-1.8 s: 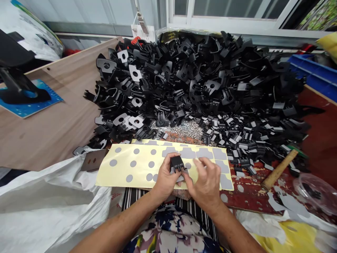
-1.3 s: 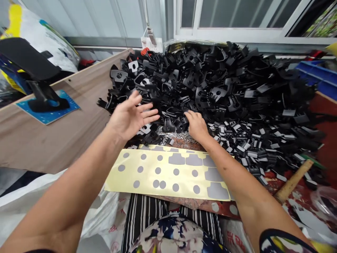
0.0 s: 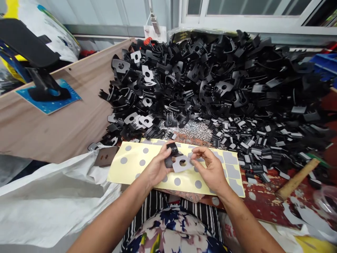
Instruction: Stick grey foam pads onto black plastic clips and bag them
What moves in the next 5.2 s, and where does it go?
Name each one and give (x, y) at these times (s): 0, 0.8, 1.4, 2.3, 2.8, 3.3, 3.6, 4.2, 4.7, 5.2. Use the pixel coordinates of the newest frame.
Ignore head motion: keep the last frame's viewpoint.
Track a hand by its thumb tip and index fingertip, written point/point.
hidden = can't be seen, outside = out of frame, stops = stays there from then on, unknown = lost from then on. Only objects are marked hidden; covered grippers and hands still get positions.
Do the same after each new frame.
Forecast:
black plastic clip: (172, 155) (180, 158) (178, 158) hidden hidden hidden hidden hidden hidden hidden
black plastic clip: hidden hidden hidden (182, 120) (185, 149) (187, 151) (192, 157) (192, 158) (189, 162) (138, 89)
grey foam pad with hole: (196, 156) (196, 156) (196, 156) (196, 156) (196, 156) (203, 168) (192, 163) (191, 165) (190, 173) (143, 94)
left hand: (172, 148)/(173, 142) (174, 147)/(181, 145) (187, 161)/(179, 149) (154, 82)/(154, 80) (191, 150)/(185, 140) (190, 148)/(185, 140) (190, 146)/(193, 144) (196, 155)/(193, 146) (197, 168)/(192, 155) (138, 82)/(135, 81)
right hand: (192, 160)/(193, 153) (191, 159)/(191, 154) (190, 165)/(186, 157) (190, 121)/(184, 121) (209, 161)/(202, 153) (214, 164)/(216, 158) (204, 160)/(205, 156) (203, 161)/(203, 158) (197, 167)/(206, 148) (174, 122)/(174, 122)

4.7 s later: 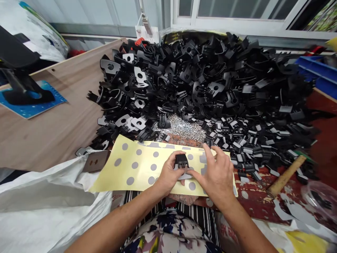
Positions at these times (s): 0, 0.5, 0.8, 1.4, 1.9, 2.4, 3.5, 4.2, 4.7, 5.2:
black plastic clip: (182, 164) (127, 91) (120, 87) hidden hidden hidden hidden hidden hidden hidden
grey foam pad with hole: (184, 175) (134, 96) (123, 91) hidden hidden hidden hidden hidden hidden hidden
black plastic clip: (164, 122) (162, 121) (168, 128) (196, 159) (199, 161) (168, 148) (228, 171) (226, 170) (223, 172) (224, 173)
grey foam pad: hidden (206, 204) (206, 204) (206, 204) (206, 204) (206, 204) (217, 178) (214, 177) (213, 182) (215, 185)
yellow backing sheet with grey dots: (158, 169) (158, 169) (158, 169) (158, 169) (153, 172) (152, 165) (156, 161) stops
left hand: (190, 170)/(185, 156) (127, 84)/(124, 82) (123, 91)/(112, 79) (187, 158)/(181, 147) (198, 157)/(195, 152) (169, 145)/(167, 135) (211, 158)/(214, 158) (212, 162)/(212, 157) (216, 174)/(208, 162) (220, 175)/(211, 162)
right hand: (190, 168)/(198, 149) (167, 124)/(168, 124) (180, 132)/(177, 136) (198, 175)/(193, 165) (195, 182)/(191, 173) (207, 158)/(202, 155) (227, 174)/(229, 176) (224, 174)/(225, 177) (221, 178)/(224, 168) (221, 179)/(220, 175)

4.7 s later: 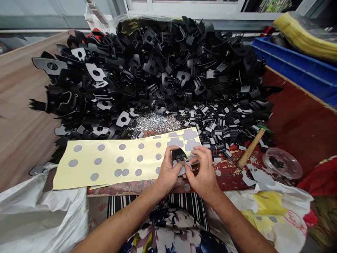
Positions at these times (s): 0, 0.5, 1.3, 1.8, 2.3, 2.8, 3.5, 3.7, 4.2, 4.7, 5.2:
black plastic clip: (179, 157) (181, 159) (153, 154) (137, 159) hidden hidden hidden hidden hidden hidden hidden
grey foam pad: (181, 169) (183, 172) (155, 164) (134, 171) hidden hidden hidden hidden hidden hidden hidden
black plastic clip: hidden hidden hidden hidden (188, 104) (177, 138) (179, 147) (179, 149) (177, 148) (175, 149) (167, 158)
grey foam pad with hole: hidden hidden (175, 156) (175, 156) (175, 156) (175, 156) (182, 155) (180, 155) (178, 155) (176, 159) (164, 165)
left hand: (186, 161)/(179, 150) (187, 161)/(181, 150) (157, 155)/(156, 150) (140, 151)/(142, 141) (161, 132)/(157, 124) (181, 139)/(179, 135) (176, 136)/(181, 137) (173, 137)/(180, 137) (172, 137)/(179, 137) (180, 152)/(175, 143) (169, 157)/(173, 146)
right hand: (190, 164)/(190, 154) (191, 164)/(190, 161) (183, 167)/(180, 171) (175, 161)/(168, 151) (188, 107)/(186, 107) (186, 156)/(183, 156) (194, 151)/(193, 149) (191, 151)/(190, 150) (188, 151)/(189, 150) (183, 156)/(181, 146) (181, 156)/(177, 151)

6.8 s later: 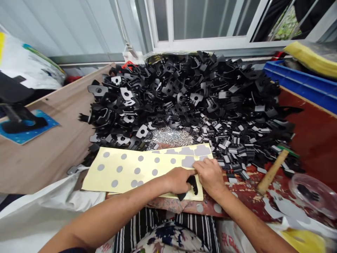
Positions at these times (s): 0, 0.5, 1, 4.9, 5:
black plastic clip: (190, 186) (177, 170) (174, 169) hidden hidden
grey foam pad with hole: (189, 162) (191, 166) (176, 176) hidden hidden
yellow backing sheet with grey dots: (142, 173) (141, 181) (141, 181) (226, 240) (230, 249)
left hand: (188, 187)/(197, 175) (182, 173)/(182, 156) (168, 159)/(177, 155) outside/(199, 250) outside/(206, 249)
right hand: (197, 166)/(194, 169) (200, 163)/(204, 160) (185, 170)/(188, 169) outside outside

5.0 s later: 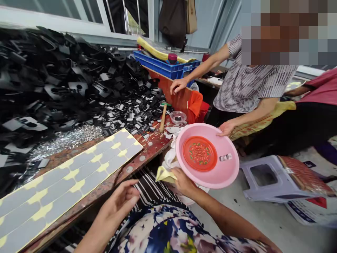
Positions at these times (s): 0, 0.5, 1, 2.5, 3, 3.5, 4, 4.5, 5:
yellow backing sheet with grey dots: (166, 174) (188, 192) (216, 189) (179, 149) (185, 146) stops
yellow sheet full of grey pads: (66, 184) (66, 184) (66, 184) (66, 184) (66, 184) (65, 181) (57, 184) stops
pink plastic basin: (207, 155) (210, 157) (173, 182) hidden hidden hidden hidden hidden hidden
grey foam scrap: hidden hidden hidden hidden hidden hidden (66, 139) (88, 147) (166, 126)
left hand: (137, 194)/(136, 182) (188, 161)/(176, 146) (144, 192)/(137, 176) (136, 182)/(136, 181) (150, 184)/(150, 174) (69, 167)/(76, 153) (51, 165)/(58, 158) (68, 165)/(66, 173) (119, 155)/(122, 154)
right hand: (174, 179)/(169, 172) (190, 188)/(188, 182) (215, 171)/(216, 163) (180, 150)/(177, 147) (169, 157)/(167, 154) (154, 138)/(157, 139) (59, 126)/(71, 137) (94, 143)/(94, 149) (168, 128)/(166, 132)

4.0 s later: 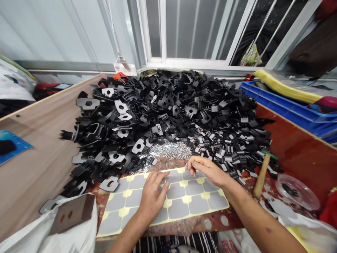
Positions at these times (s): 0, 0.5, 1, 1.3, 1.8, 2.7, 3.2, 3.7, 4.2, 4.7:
black plastic clip: hidden hidden hidden hidden hidden (184, 144) (183, 147) (164, 180) (175, 183) (175, 194)
grey foam pad with hole: hidden hidden hidden hidden hidden (176, 212) (176, 212) (176, 212) (184, 214) (178, 201)
grey foam scrap: (189, 174) (197, 189) (292, 215) (267, 203) hidden hidden hidden hidden hidden hidden
left hand: (166, 182)/(169, 176) (183, 203)/(176, 203) (231, 232)/(218, 214) (238, 247)/(227, 236) (181, 191)/(182, 185) (176, 192)/(178, 177) (173, 179)/(168, 163) (168, 182)/(167, 174) (181, 184)/(176, 171) (168, 180)/(176, 179)
right hand: (190, 162)/(189, 170) (203, 189)/(202, 195) (297, 224)/(289, 225) (277, 206)/(273, 209) (280, 190)/(274, 186) (183, 142)/(181, 137) (183, 142)/(178, 136) (189, 212)/(182, 215) (197, 213)/(196, 211) (187, 193)/(189, 190)

